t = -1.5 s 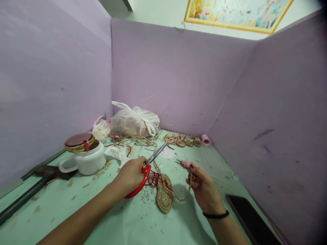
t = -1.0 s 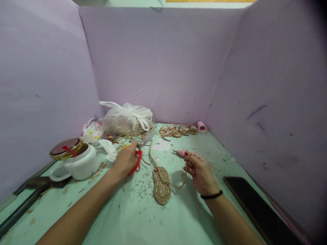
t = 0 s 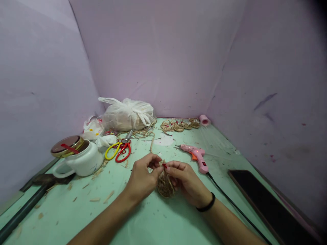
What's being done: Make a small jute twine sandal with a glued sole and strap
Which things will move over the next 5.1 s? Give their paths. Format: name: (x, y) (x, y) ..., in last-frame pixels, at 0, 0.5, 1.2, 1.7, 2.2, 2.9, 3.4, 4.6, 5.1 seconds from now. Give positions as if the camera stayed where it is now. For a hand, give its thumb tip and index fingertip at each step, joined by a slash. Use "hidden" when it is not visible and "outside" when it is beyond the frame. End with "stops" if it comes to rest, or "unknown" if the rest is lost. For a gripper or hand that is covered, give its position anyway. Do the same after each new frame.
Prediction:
braided jute cord: (166, 174) (163, 178) (163, 177) (169, 177) (161, 186) (159, 185) (159, 163) (164, 173) (159, 162)
left hand: (163, 168)/(163, 165) (159, 168)/(162, 172) (159, 169)/(162, 173) (170, 171)/(170, 173) (165, 174)/(168, 172) (164, 174)/(166, 178) (150, 167)/(146, 173) (162, 175)/(153, 181) (152, 165)/(151, 171)
right hand: (164, 167)/(163, 169) (161, 172)/(162, 175) (161, 171)/(163, 168) (166, 165)/(164, 168) (164, 177)/(159, 169) (163, 173)/(165, 174) (178, 155)/(180, 157) (166, 169)/(168, 167) (175, 156)/(176, 167)

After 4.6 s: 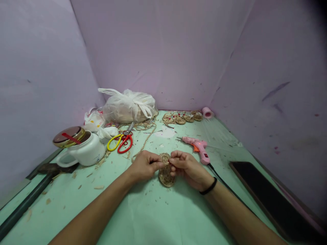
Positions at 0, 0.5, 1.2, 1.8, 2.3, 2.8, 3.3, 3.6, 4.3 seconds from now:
braided jute cord: (167, 163) (162, 153) (154, 157) (162, 165) (157, 161) (156, 157) (151, 153) (152, 161) (163, 163)
left hand: (165, 165)/(156, 171) (155, 156)/(153, 161) (150, 158)/(146, 164) (156, 163)/(150, 171) (152, 159)/(146, 167) (149, 153)/(146, 159) (141, 148)/(138, 154) (145, 152)/(142, 159) (161, 160)/(155, 170)
right hand: (169, 159)/(171, 157) (178, 147)/(179, 158) (170, 157)/(165, 158) (166, 167)/(164, 173) (171, 162)/(167, 159) (172, 163)/(171, 171) (172, 168)/(172, 172) (173, 179)/(172, 181) (164, 164)/(171, 177)

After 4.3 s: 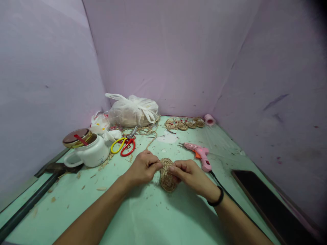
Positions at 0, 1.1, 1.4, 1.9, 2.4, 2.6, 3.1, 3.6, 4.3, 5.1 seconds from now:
braided jute cord: (166, 167) (157, 154) (160, 150) (157, 142) (163, 150) (168, 169) (166, 169) (159, 173) (157, 177) (160, 175)
left hand: (163, 164)/(157, 174) (147, 154)/(145, 157) (152, 156)/(149, 160) (146, 150)/(147, 152) (153, 161)/(154, 164) (159, 167)/(155, 176) (156, 161)/(158, 165) (136, 156)/(132, 161) (149, 162)/(152, 165) (154, 161)/(154, 164)
right hand: (167, 167)/(173, 182) (181, 158)/(179, 164) (181, 154)/(177, 156) unknown

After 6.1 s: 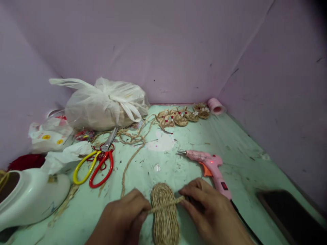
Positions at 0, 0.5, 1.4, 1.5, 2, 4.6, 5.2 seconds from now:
braided jute cord: (160, 207) (162, 191) (160, 199) (160, 199) (160, 201) hidden hidden
left hand: (145, 208)/(149, 219) (148, 199)/(155, 201) (142, 206)/(147, 211) (142, 206)/(145, 212) (143, 205)/(150, 207) unknown
right hand: (185, 200)/(177, 197) (180, 195)/(175, 196) (179, 203)/(174, 204) stops

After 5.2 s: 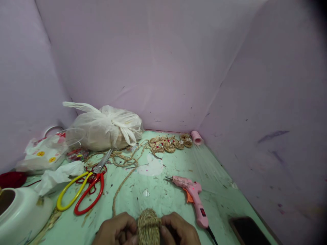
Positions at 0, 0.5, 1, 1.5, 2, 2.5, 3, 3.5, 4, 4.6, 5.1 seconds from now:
braided jute cord: hidden (143, 223) (145, 219) (145, 220) (146, 225) (145, 228) (145, 228) (146, 227) stops

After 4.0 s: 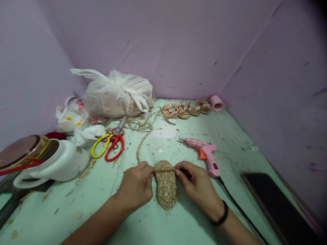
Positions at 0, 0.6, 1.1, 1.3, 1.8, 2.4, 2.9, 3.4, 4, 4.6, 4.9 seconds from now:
braided jute cord: (162, 171) (163, 172) (163, 171) (163, 172) (163, 169) (176, 173) (170, 166) (172, 169) (163, 174) stops
left hand: (150, 175)/(156, 176) (152, 174)/(157, 176) (151, 175)/(156, 179) (151, 174)/(155, 179) (152, 173)/(155, 176) (172, 172)/(177, 173) (165, 164)/(167, 169) (168, 169)/(170, 174) (156, 169)/(154, 175) (157, 170)/(157, 173) (159, 172)/(157, 175)

